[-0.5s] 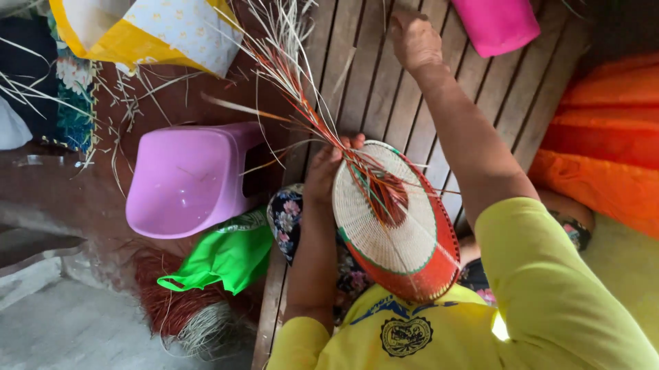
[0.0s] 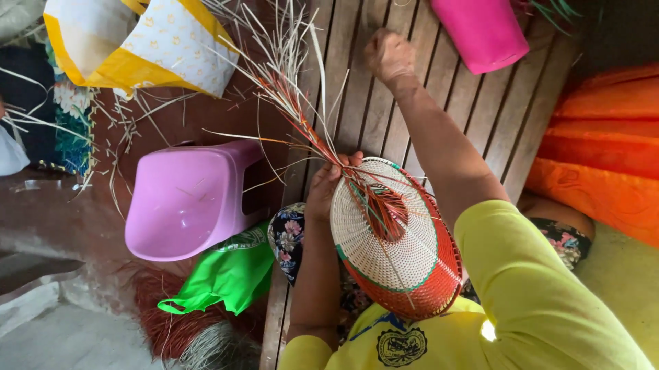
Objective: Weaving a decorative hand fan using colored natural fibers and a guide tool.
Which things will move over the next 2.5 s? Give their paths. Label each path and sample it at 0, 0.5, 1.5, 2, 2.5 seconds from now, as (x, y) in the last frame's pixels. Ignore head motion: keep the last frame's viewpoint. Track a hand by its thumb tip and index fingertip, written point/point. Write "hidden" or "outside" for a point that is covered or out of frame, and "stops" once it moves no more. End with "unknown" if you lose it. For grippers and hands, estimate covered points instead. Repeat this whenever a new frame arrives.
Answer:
red and cream woven fan: (391, 228) (400, 230) (508, 309) (485, 305) (421, 272)
left hand: (338, 170)/(346, 161) (340, 171)/(347, 166) (531, 256)/(528, 243) (477, 260)/(486, 241) (318, 234)/(328, 216)
right hand: (371, 49)/(372, 48) (533, 181)/(526, 164) (552, 239)/(550, 241) (502, 241)/(496, 236) (527, 209)/(535, 200)

